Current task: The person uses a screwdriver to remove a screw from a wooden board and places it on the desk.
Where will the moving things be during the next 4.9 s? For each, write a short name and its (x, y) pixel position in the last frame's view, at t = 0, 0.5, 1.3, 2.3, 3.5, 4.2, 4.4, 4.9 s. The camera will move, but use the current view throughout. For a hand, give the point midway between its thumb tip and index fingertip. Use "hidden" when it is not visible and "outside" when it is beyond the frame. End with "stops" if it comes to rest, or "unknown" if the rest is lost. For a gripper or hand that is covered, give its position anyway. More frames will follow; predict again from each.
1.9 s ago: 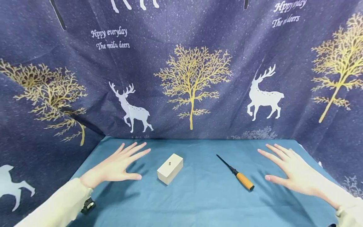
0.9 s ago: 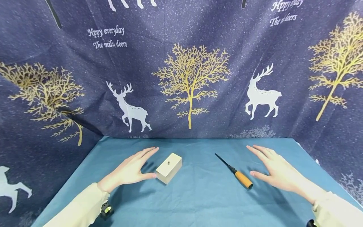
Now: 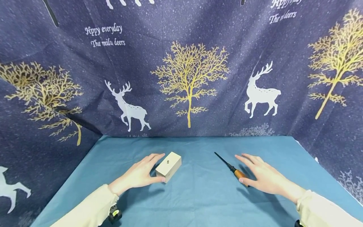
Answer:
light wooden block: (168, 167) (168, 167) (169, 167) (171, 168) (179, 173) (185, 178) (187, 179) (193, 181)
orange-handled screwdriver: (235, 172) (235, 172) (236, 172) (239, 169) (238, 160) (236, 157) (236, 156) (236, 152)
small metal screw: (168, 162) (168, 162) (168, 162) (169, 162) (178, 168) (184, 173) (186, 174) (192, 176)
left hand: (164, 167) (165, 169) (166, 169) (167, 169) (173, 173) (179, 178) (181, 179) (186, 181)
right hand: (236, 168) (234, 172) (237, 179) (244, 175) (247, 164) (244, 160) (244, 158) (241, 151)

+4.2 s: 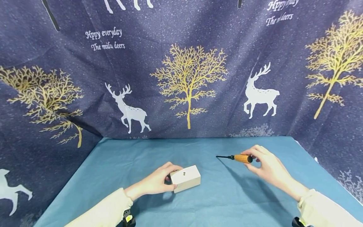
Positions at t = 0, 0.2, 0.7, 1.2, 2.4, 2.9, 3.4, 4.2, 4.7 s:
light wooden block: (185, 179) (187, 180) (193, 182) (199, 184) (201, 186) (204, 188) (203, 189) (202, 192) (202, 192)
orange-handled screwdriver: (235, 158) (235, 156) (236, 153) (234, 152) (219, 153) (216, 156) (216, 157) (209, 160) (210, 156)
small metal screw: (184, 173) (186, 175) (192, 177) (197, 179) (200, 181) (202, 183) (202, 184) (201, 187) (201, 187)
left hand: (179, 179) (181, 180) (187, 181) (191, 183) (193, 184) (195, 186) (195, 187) (193, 190) (194, 192)
right hand: (244, 160) (244, 159) (241, 151) (235, 147) (222, 141) (219, 143) (218, 145) (210, 148) (211, 142)

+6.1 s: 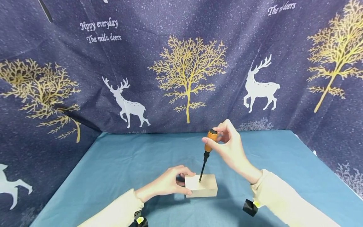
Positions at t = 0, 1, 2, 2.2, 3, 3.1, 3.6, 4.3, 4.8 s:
right hand: (209, 136) (209, 135) (210, 134) (208, 135) (211, 132) (210, 133) (210, 135) (205, 134) (203, 131)

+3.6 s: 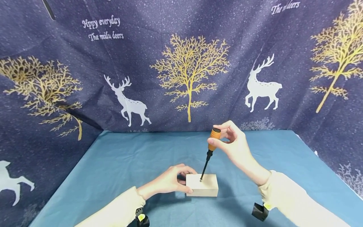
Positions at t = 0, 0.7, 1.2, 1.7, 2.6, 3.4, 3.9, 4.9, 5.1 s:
right hand: (212, 134) (207, 133) (205, 131) (207, 134) (209, 134) (207, 133) (213, 135) stops

